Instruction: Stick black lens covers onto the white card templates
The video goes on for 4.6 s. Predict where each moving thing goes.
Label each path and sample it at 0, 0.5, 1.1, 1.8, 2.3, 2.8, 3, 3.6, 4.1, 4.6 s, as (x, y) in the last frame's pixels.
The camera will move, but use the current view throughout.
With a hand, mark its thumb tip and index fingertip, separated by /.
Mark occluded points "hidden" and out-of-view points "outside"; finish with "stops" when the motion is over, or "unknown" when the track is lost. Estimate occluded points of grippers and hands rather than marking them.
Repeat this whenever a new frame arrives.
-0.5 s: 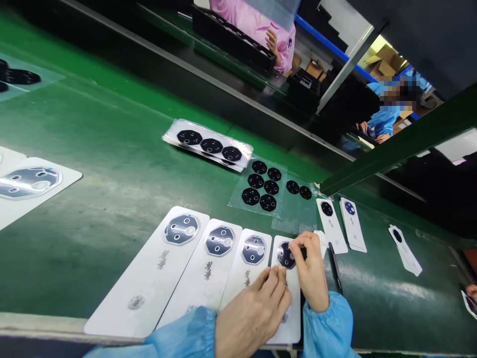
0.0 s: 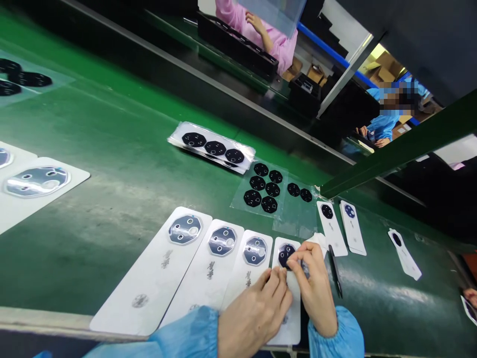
small clear film piece: (288, 261) (308, 250) (244, 337) (280, 255) (263, 262) (255, 259) (252, 256) (252, 268) (247, 249) (246, 251)
left hand: (281, 300)/(286, 284) (279, 295)/(287, 287) (232, 353)/(246, 337) (235, 304)/(254, 290) (235, 304)/(252, 285) (235, 307)/(252, 289) (236, 308)/(251, 290) (235, 302)/(251, 288) (238, 301)/(250, 289) (237, 298)/(249, 292)
right hand: (291, 260)/(286, 266) (309, 253)/(307, 257) (247, 340)/(238, 332) (284, 264)/(281, 256) (263, 262)/(263, 257) (262, 264)/(253, 267) (259, 257)/(254, 263) (262, 265)/(254, 274) (255, 245)/(249, 252) (255, 249)/(247, 256)

